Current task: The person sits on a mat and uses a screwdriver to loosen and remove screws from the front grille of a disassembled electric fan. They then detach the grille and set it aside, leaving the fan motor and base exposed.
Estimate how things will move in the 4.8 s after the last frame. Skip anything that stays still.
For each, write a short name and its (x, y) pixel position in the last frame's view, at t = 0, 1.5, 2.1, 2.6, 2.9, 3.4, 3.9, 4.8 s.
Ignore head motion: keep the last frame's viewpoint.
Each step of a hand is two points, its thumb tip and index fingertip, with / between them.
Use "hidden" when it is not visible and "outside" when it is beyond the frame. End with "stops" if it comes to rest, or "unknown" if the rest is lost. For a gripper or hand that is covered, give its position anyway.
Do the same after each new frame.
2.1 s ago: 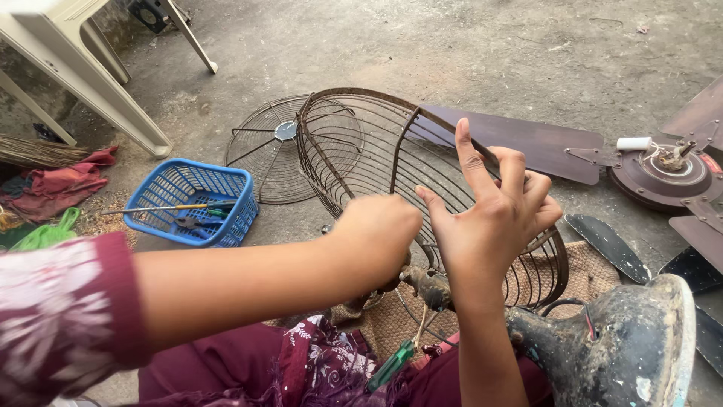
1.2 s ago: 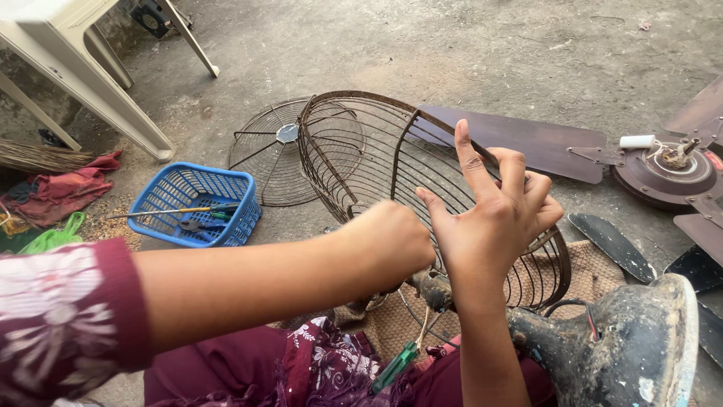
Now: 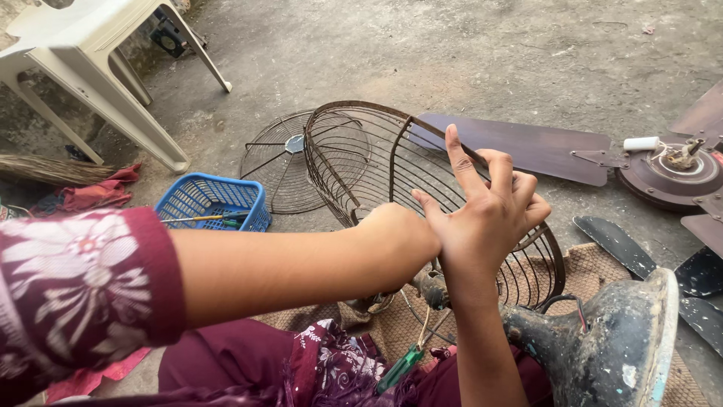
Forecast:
left hand: (394, 272)/(400, 257) (386, 248)/(382, 246) (389, 264)/(376, 251) (363, 250)/(365, 243) (360, 251)/(362, 251) (372, 257)/(369, 258) (370, 256)/(366, 256) (378, 227)/(363, 240)

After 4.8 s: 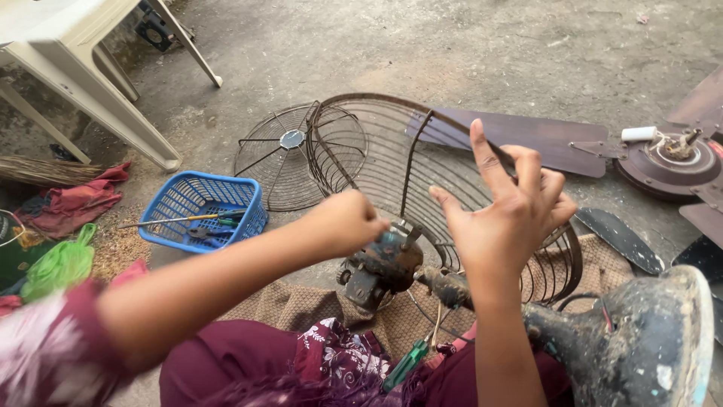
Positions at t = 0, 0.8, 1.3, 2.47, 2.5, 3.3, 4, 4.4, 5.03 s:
old table fan with rusty wire guard: (446, 278) (418, 278) (433, 295) (447, 289) (448, 288) (453, 291) (447, 291) (446, 302) (439, 300)
large green-handled screwdriver: (419, 349) (419, 349) (413, 364) (368, 196) (376, 196) (424, 195) (467, 170) (518, 210) (448, 211)
small light-blue tester screwdriver: (386, 236) (330, 276) stops
left hand: (389, 225)/(372, 239) (319, 259)/(309, 255) (391, 368)/(425, 368) (419, 179)/(409, 205) (434, 179)/(421, 209) (484, 193)/(462, 211) (524, 173)/(505, 178) (531, 262)/(536, 212) (461, 229)/(498, 174)
right hand: (429, 196)/(473, 131) (425, 199)/(462, 136) (419, 191)/(470, 139) (434, 202)/(480, 141) (435, 203)/(480, 143) (451, 189)/(478, 144) (451, 190)/(474, 178) (466, 195)/(484, 171) (460, 208)/(467, 178)

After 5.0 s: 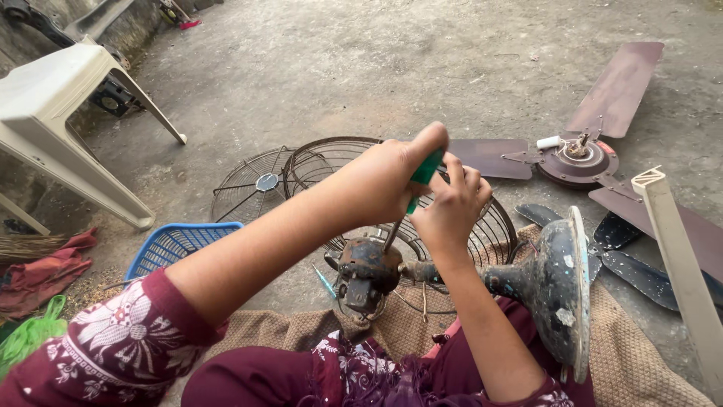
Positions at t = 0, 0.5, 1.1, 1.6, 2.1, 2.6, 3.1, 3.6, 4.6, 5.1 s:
large green-handled screwdriver: (415, 192) (413, 186) (400, 202) (398, 201) (402, 199) (405, 195) (405, 199) (398, 198) (383, 289) (364, 299)
left hand: (425, 195)/(439, 153) (435, 185)/(422, 152) (403, 200)/(418, 157) (405, 198)/(418, 153) (404, 198)/(417, 157) (402, 200)/(418, 162) (405, 203)/(422, 161) (404, 201)/(417, 160) (341, 295)/(311, 271) (326, 323)/(334, 287)
right hand: (423, 194)/(424, 171) (418, 195)/(421, 173) (408, 199)/(418, 158) (405, 198)/(418, 153) (406, 196)/(420, 162) (409, 196)/(420, 163) (406, 197)/(420, 169) (407, 199)/(414, 157) (395, 202)/(415, 148) (394, 201)/(413, 148)

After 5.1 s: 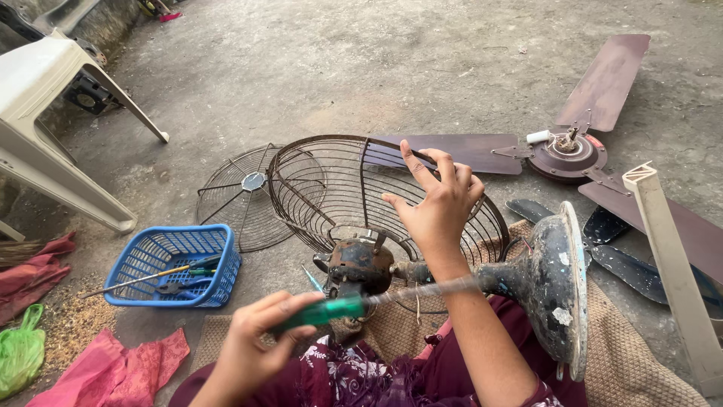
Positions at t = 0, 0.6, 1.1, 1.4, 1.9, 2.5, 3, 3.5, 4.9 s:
large green-handled screwdriver: (352, 305) (261, 240) (321, 222) (334, 213) (356, 211) (361, 211) (359, 210) (367, 212) (366, 213)
left hand: (313, 333)/(321, 294) (205, 251)/(183, 226) (301, 221)/(292, 174) (311, 210)/(312, 157) (324, 213)/(354, 155) (341, 205)/(356, 152) (344, 203)/(354, 149) (356, 207)/(369, 156) (359, 209)/(370, 158)

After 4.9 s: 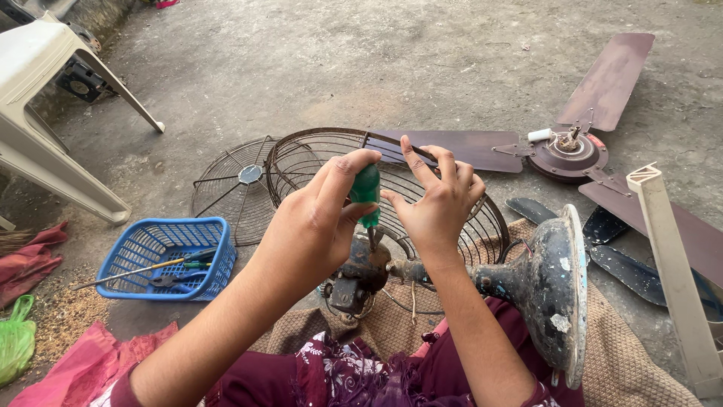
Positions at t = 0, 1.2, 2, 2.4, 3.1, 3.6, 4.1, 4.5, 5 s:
old table fan with rusty wire guard: (410, 263) (408, 263) (410, 265) (408, 265) (412, 256) (397, 266) (383, 257) stops
large green-handled screwdriver: (368, 211) (370, 210) (385, 203) (401, 188) (396, 186) (393, 185) (315, 179) (313, 186) (296, 191)
left hand: (361, 207)/(374, 154) (369, 208)/(382, 151) (386, 212)/(401, 147) (412, 189)/(396, 154) (367, 203)/(377, 193) (412, 202)/(399, 168) (351, 157)/(341, 184) (346, 166)/(335, 192) (332, 165)/(322, 193)
right hand: (382, 197)/(401, 141) (386, 196)/(398, 142) (394, 191)/(401, 151) (408, 180)/(406, 171) (397, 174)/(414, 126) (386, 165)/(397, 158) (364, 183)/(386, 130) (358, 181)/(383, 127) (358, 187)/(378, 132)

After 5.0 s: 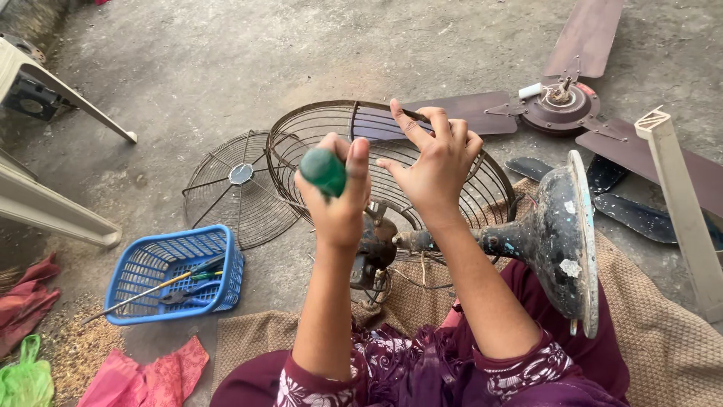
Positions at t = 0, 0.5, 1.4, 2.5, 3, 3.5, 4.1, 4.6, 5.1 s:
large green-handled screwdriver: (329, 177) (351, 170) (363, 170) (372, 170) (368, 171) (391, 157) (412, 150) (413, 153) (420, 149)
left hand: (364, 145)/(355, 176) (379, 136)/(372, 167) (393, 136)/(381, 167) (403, 139)/(385, 173) (399, 139)/(384, 171) (417, 137)/(407, 147) (419, 151)/(413, 139) (437, 167)/(400, 156) (432, 168)/(423, 89)
right hand: (376, 165)/(393, 105) (379, 150)/(385, 106) (380, 140)/(382, 109) (386, 138)/(382, 110) (376, 144)/(382, 111) (390, 135)/(385, 109) (394, 140)/(387, 108) (391, 140)/(386, 106) (390, 143)/(399, 132)

